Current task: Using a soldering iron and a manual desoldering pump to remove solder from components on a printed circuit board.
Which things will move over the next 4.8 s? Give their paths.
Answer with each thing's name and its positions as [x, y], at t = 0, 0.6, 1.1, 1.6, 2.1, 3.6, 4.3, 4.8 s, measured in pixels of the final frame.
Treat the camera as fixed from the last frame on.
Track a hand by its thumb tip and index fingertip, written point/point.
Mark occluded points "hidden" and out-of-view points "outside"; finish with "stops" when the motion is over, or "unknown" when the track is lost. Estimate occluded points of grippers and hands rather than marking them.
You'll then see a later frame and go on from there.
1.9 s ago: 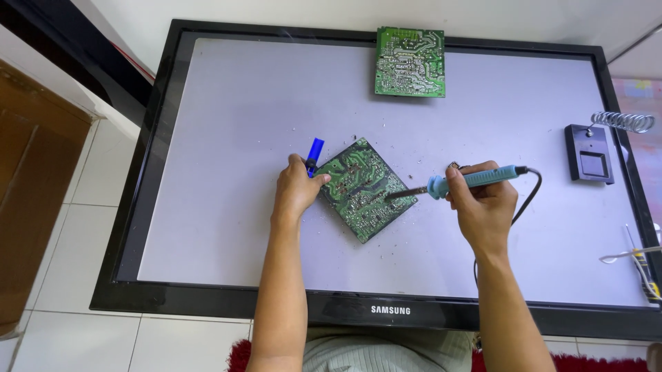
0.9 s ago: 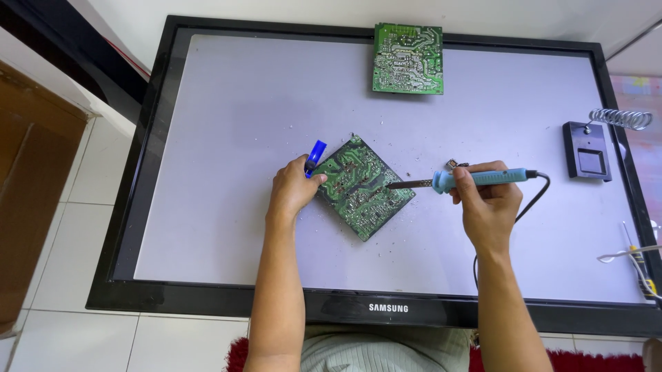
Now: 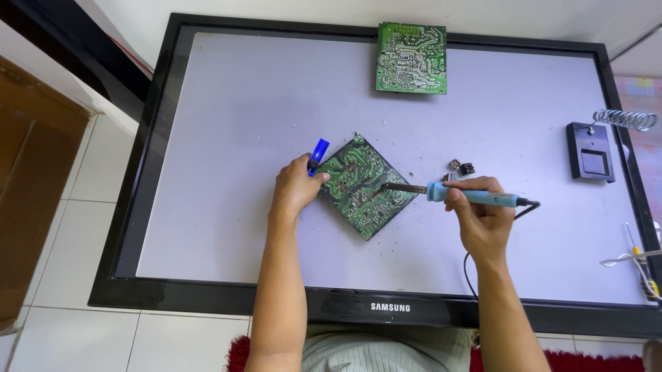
light blue soldering iron: [452, 193] [455, 191] [442, 174] [433, 166] [432, 181] [461, 193] [455, 191] [454, 193]
blue and silver desoldering pump: [311, 168] [312, 168] [311, 168] [312, 168] [322, 142] [320, 146] [300, 139] [293, 141]
left hand: [324, 176]/[318, 167] [325, 176]/[319, 167] [323, 177]/[316, 169] [326, 178]/[318, 169] [336, 132]/[327, 123] [330, 137]/[329, 129] [300, 129]/[317, 135] [312, 127]/[298, 123]
right hand: [450, 190]/[454, 186] [452, 183]/[456, 184] [430, 164]/[441, 172] [419, 167]/[432, 163] [419, 186]/[421, 178] [453, 187]/[456, 183] [449, 185]/[452, 181] [446, 191]/[447, 186]

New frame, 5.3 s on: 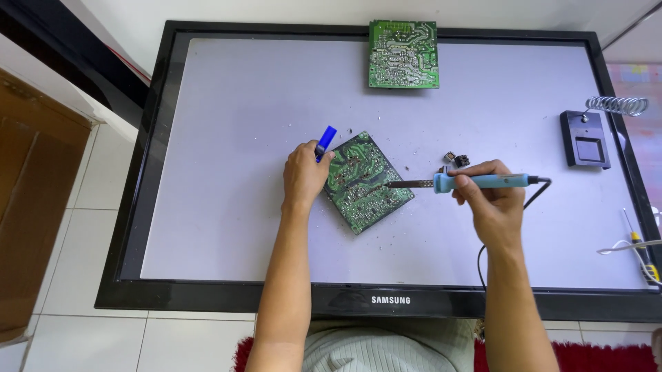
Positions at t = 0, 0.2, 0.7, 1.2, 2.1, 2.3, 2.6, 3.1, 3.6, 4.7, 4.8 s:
light blue soldering iron: [460, 183] [447, 184] [459, 186] [463, 179] [455, 192] [452, 188] [455, 181] [450, 187] [449, 196] [470, 151] [465, 150]
blue and silver desoldering pump: [317, 156] [317, 158] [312, 161] [312, 162] [309, 164] stops
left hand: [329, 154]/[322, 154] [326, 158]/[322, 159] [324, 163]/[317, 163] [322, 163]/[316, 162] [322, 167]/[314, 165] [319, 168]/[312, 168] stops
right hand: [454, 177]/[457, 173] [440, 182]/[443, 177] [454, 178]/[457, 177] [464, 172]/[465, 171] [456, 189]/[458, 187] [457, 185]/[455, 182] [467, 164]/[457, 177] [452, 175]/[453, 186] [448, 191]/[454, 196] [482, 130]/[502, 137] [483, 125]/[501, 131]

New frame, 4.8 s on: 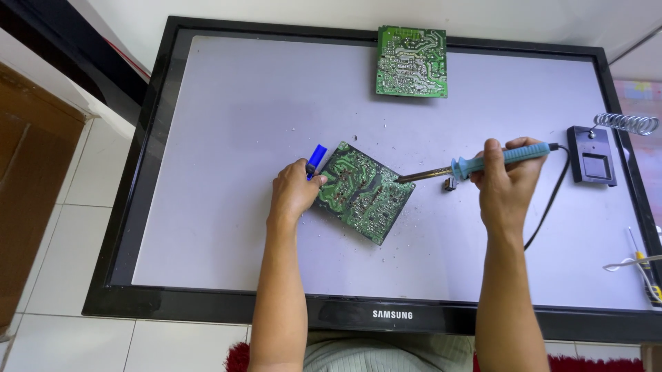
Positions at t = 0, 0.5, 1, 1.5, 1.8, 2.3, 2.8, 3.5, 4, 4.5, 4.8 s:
light blue soldering iron: [475, 164] [457, 166] [457, 169] [457, 169] [447, 168] [429, 168] [423, 151] [425, 166] [431, 171] [453, 175] [463, 176]
blue and silver desoldering pump: [309, 173] [310, 172] [310, 173] [309, 173] [311, 172] [312, 172] [311, 172] [295, 159] [336, 141] [362, 146] [365, 149]
left hand: [323, 177]/[312, 179] [323, 180]/[314, 178] [322, 179]/[314, 179] [322, 180]/[314, 179] [324, 178]/[315, 174] [324, 178]/[315, 175] [325, 179]/[316, 177] [313, 154]/[295, 150] [347, 123]/[339, 117] [382, 137]/[369, 130] [383, 141]/[371, 133]
right hand: [495, 140]/[512, 147] [472, 144]/[484, 147] [470, 145]/[484, 149] [470, 148]/[485, 151] [445, 151]/[467, 153] [418, 166]/[435, 157] [418, 136]/[434, 135] [417, 158]/[431, 157] [424, 163]/[439, 163] [454, 161]/[468, 164] [467, 159]/[480, 166]

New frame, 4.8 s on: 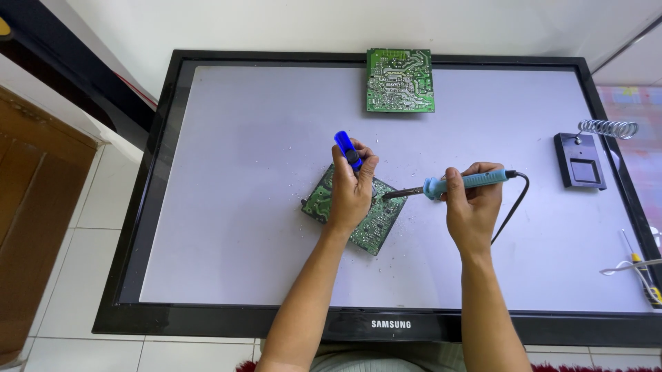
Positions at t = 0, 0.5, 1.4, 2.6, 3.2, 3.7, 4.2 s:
light blue soldering iron: [449, 185] [449, 188] [445, 187] [435, 176] [431, 174] [409, 164] [402, 166]
blue and silver desoldering pump: [355, 163] [373, 172] [300, 155] [305, 174] [306, 175] [308, 175] [287, 156]
left hand: [371, 155]/[360, 149] [394, 170]/[385, 164] [304, 145]/[318, 155] [320, 179]/[314, 173] [319, 179]/[314, 173] [320, 178]/[314, 173] [303, 146]/[287, 141]
right hand: [452, 169]/[464, 175] [449, 172]/[462, 175] [451, 170]/[464, 177] [436, 161]/[451, 164] [429, 159]/[445, 164] [397, 158]/[412, 156] [392, 164]/[402, 161]

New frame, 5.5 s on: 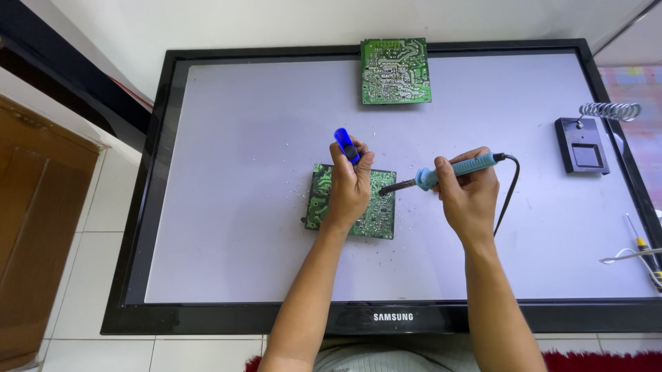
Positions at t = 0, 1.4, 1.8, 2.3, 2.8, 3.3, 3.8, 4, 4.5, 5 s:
light blue soldering iron: [442, 174] [417, 146] [402, 146] [420, 153] [422, 165] [431, 168] [442, 170] [440, 174] [435, 173] [419, 172]
blue and silver desoldering pump: [353, 158] [287, 148] [280, 158] [297, 174] [317, 180] [313, 193] [316, 169] [324, 173] stops
dark green circuit board: [352, 202] [355, 200] [354, 201] [357, 197] [357, 197] [364, 196] [374, 179] stops
left hand: [367, 152]/[361, 146] [291, 143]/[301, 143] [292, 142]/[285, 143] [310, 179]/[298, 164] [331, 185]/[324, 179] [332, 206]/[320, 193] [329, 171]/[314, 158] [337, 179]/[324, 166] [333, 175]/[325, 163] [331, 178]/[322, 166]
right hand: [439, 159]/[450, 165] [413, 143]/[427, 126] [397, 147]/[404, 128] [417, 149]/[425, 135] [419, 159]/[433, 147] [430, 159]/[448, 153] [446, 159]/[465, 158] [443, 160]/[461, 160] [437, 159]/[454, 159] [409, 164]/[428, 161]

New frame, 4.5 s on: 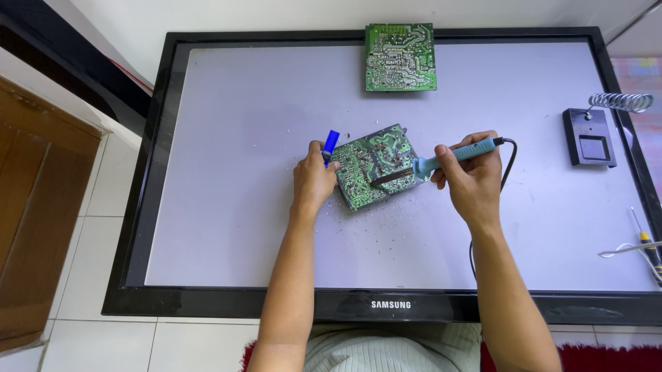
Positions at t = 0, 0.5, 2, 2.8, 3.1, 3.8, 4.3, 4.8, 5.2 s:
light blue soldering iron: [438, 162] [421, 160] [384, 148] [421, 159] [442, 172] [439, 177] [425, 173] [391, 161] [379, 150]
blue and silver desoldering pump: [325, 160] [322, 160] [311, 142] [337, 145] [343, 146] [295, 143] [303, 146] [299, 143] [319, 155]
left hand: [335, 163]/[326, 151] [332, 167]/[324, 154] [319, 132]/[314, 125] [348, 137]/[341, 134] [354, 139]/[347, 135] [295, 133]/[308, 132] [295, 128]/[318, 146] [302, 128]/[310, 130] [330, 156]/[327, 155]
right hand: [440, 148]/[458, 148] [411, 152]/[431, 149] [373, 154]/[384, 147] [411, 150]/[426, 151] [442, 157]/[455, 165] [443, 164]/[452, 170] [422, 161]/[437, 169] [379, 155]/[400, 156] [366, 143]/[385, 148]

